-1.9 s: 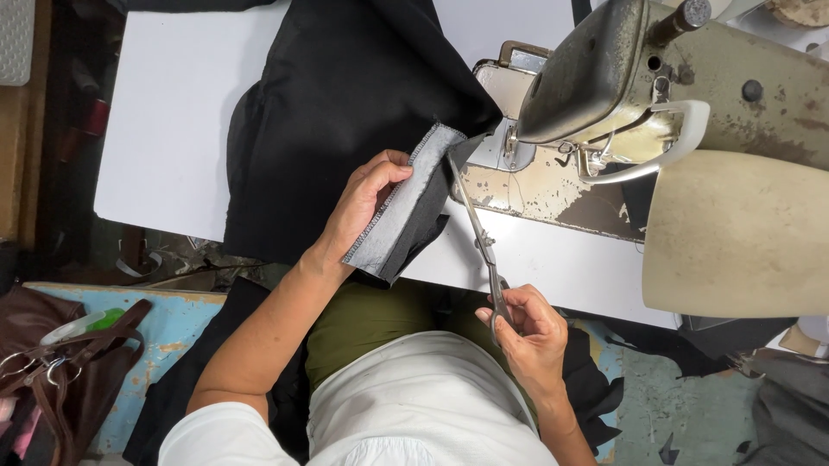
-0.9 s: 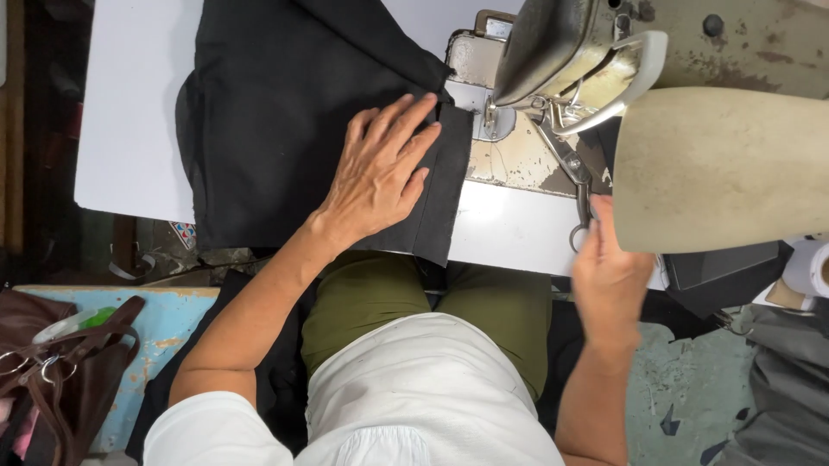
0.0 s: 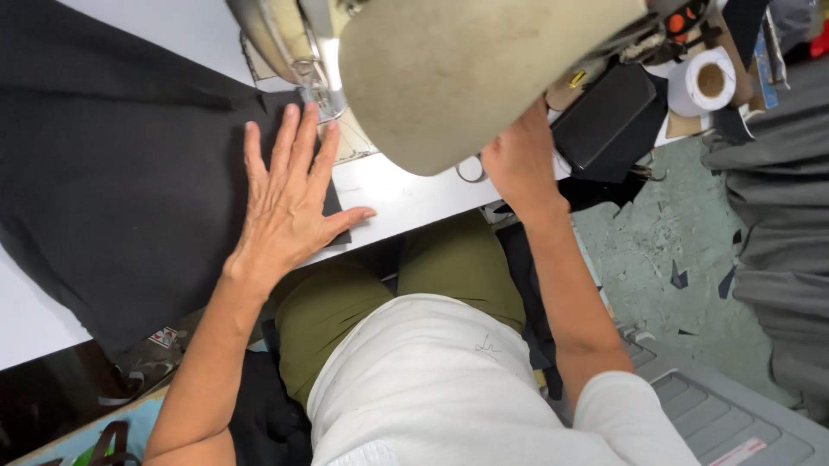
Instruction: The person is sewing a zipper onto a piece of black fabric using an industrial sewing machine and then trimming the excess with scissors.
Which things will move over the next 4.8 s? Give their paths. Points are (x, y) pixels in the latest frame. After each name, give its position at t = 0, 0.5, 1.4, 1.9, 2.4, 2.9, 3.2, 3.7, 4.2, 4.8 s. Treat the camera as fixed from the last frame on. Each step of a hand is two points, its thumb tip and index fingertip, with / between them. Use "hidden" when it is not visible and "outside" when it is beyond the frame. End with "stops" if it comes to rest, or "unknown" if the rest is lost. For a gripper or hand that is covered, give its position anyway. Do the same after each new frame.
large black fabric piece: (143, 194) (159, 190) stops
black zipper: hidden hidden hidden (506, 153) (414, 221) (415, 246) (396, 228) (390, 246) (374, 269) (443, 238)
screwdriver with yellow and black handle: hidden hidden hidden hidden hidden hidden hidden hidden (510, 164) (502, 219)
left hand: (373, 209)/(334, 121) (447, 160)/(439, 121) (441, 171)/(441, 124) (463, 175)/(442, 167) (410, 181)/(406, 148) (414, 198)/(419, 196) (398, 193)/(401, 193) (403, 198)/(390, 198) (383, 193)/(399, 190) (454, 246)/(454, 207)
right hand: (504, 125)/(483, 85) (495, 97)/(477, 68) (486, 64)/(481, 71) (501, 199)/(506, 194) (440, 283)/(430, 276) (431, 294)/(424, 283) (491, 155)/(481, 153) (488, 97)/(475, 80) (510, 179)/(508, 162) (472, 226)/(477, 218)

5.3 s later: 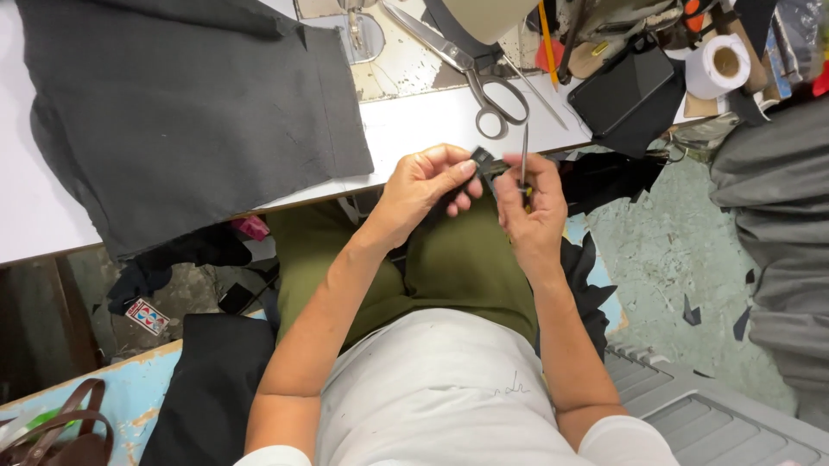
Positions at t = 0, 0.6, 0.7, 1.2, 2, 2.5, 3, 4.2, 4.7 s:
black zipper: (471, 173) (488, 171) (456, 137) (426, 119) (429, 120) (439, 135) (426, 280) (348, 136) (343, 155)
screwdriver with yellow and black handle: (525, 171) (519, 168) (505, 164) hidden hidden hidden (603, 254) hidden hidden
left hand: (473, 164)/(478, 166) (479, 179)/(485, 181) (446, 146)/(456, 148) (422, 127)/(436, 125) (424, 130)/(439, 128) (430, 150)/(441, 148) (418, 214)/(432, 208) (343, 153)/(354, 144) (332, 161)/(339, 155)
right hand: (506, 175)/(507, 158) (512, 166)/(498, 172) (510, 164)/(488, 155) (456, 159)/(435, 119) (452, 166)/(436, 128) (457, 187)/(447, 149) (717, 184)/(676, 173) (391, 182)/(356, 141) (384, 186)/(348, 151)

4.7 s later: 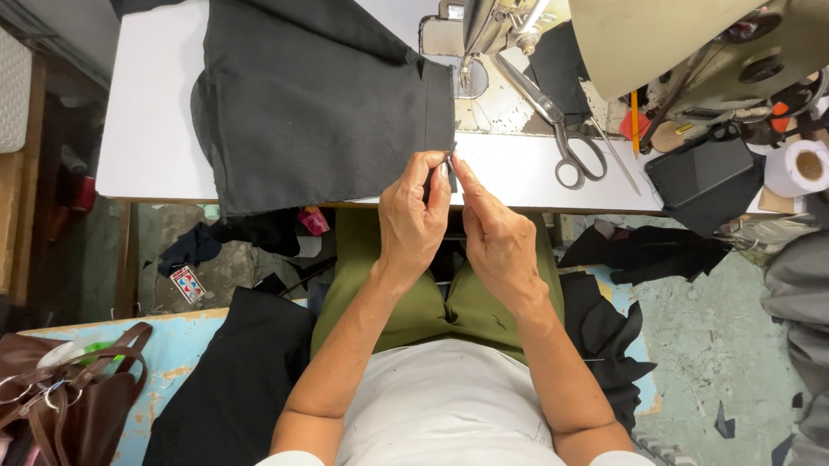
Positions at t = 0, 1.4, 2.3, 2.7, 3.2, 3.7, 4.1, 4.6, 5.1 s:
black zipper: (448, 168) (378, 177) (415, 188) (389, 187) (332, 168) (220, 238) (218, 246) (287, 216) (345, 214)
screwdriver with yellow and black handle: hidden (657, 193) hidden hidden (334, 186) (305, 192) (277, 197) (577, 149) (593, 96)
left hand: (438, 171)/(445, 167) (383, 174)/(393, 185) (415, 187)/(423, 184) (386, 191)/(395, 191) (323, 183)/(332, 174) (246, 258)/(259, 249) (227, 235)/(235, 224) (294, 215)/(289, 220) (343, 168)/(324, 194)
right hand: (473, 203)/(455, 165) (733, 103)/(713, 115) (449, 212)/(428, 178) (430, 214)/(402, 183) (372, 202)/(340, 173) (255, 198)/(235, 184) (312, 142)/(291, 106) (582, 193)/(566, 150) (595, 91)/(587, 79)

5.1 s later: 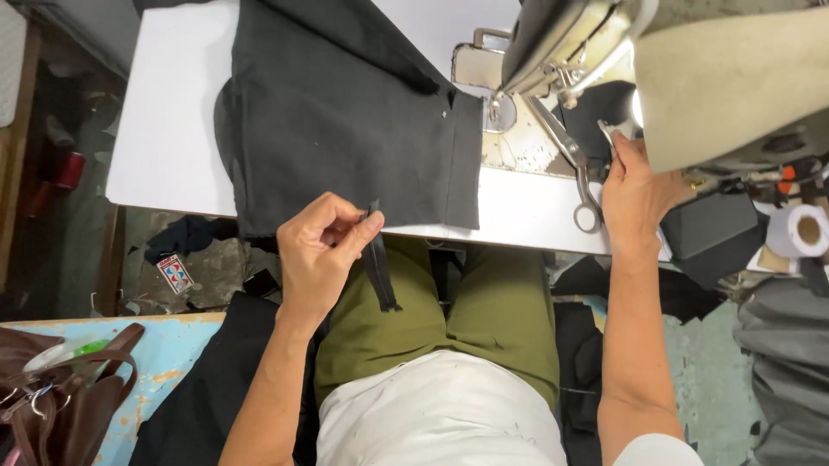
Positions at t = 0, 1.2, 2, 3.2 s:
black zipper: (377, 259) (366, 216) (378, 204) (487, 199)
screwdriver with yellow and black handle: (622, 153) (646, 183) stops
left hand: (379, 212)/(357, 237) (379, 164)/(365, 178) (387, 167)/(366, 181) (483, 167)/(481, 159)
right hand: (622, 145)/(615, 132) (438, 121)/(440, 117) (550, 282)/(542, 279) (492, 207)/(469, 209)

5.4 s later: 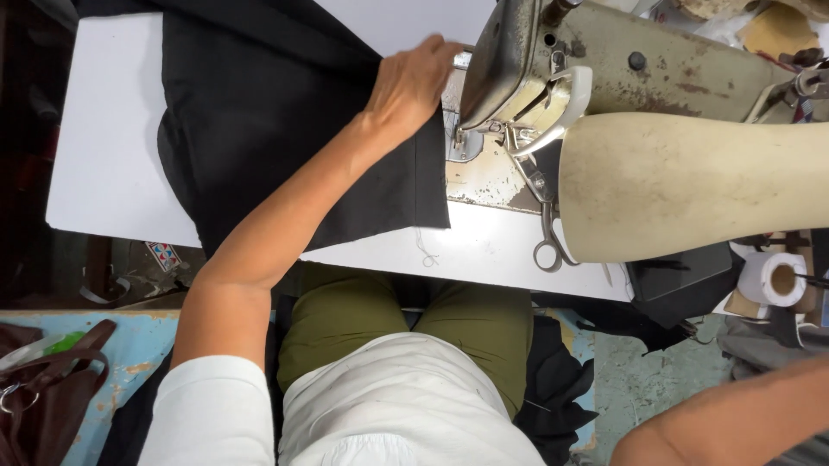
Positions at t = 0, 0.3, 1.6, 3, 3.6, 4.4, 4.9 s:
large black fabric piece: (291, 123) (292, 132) (334, 208) (335, 199) (320, 177) stops
left hand: (442, 54)/(461, 44) (431, 124)/(439, 114) (356, 149)/(355, 118) (390, 73)/(396, 63) (413, 163)/(429, 168) (430, 161)/(434, 163) (442, 157)/(434, 160)

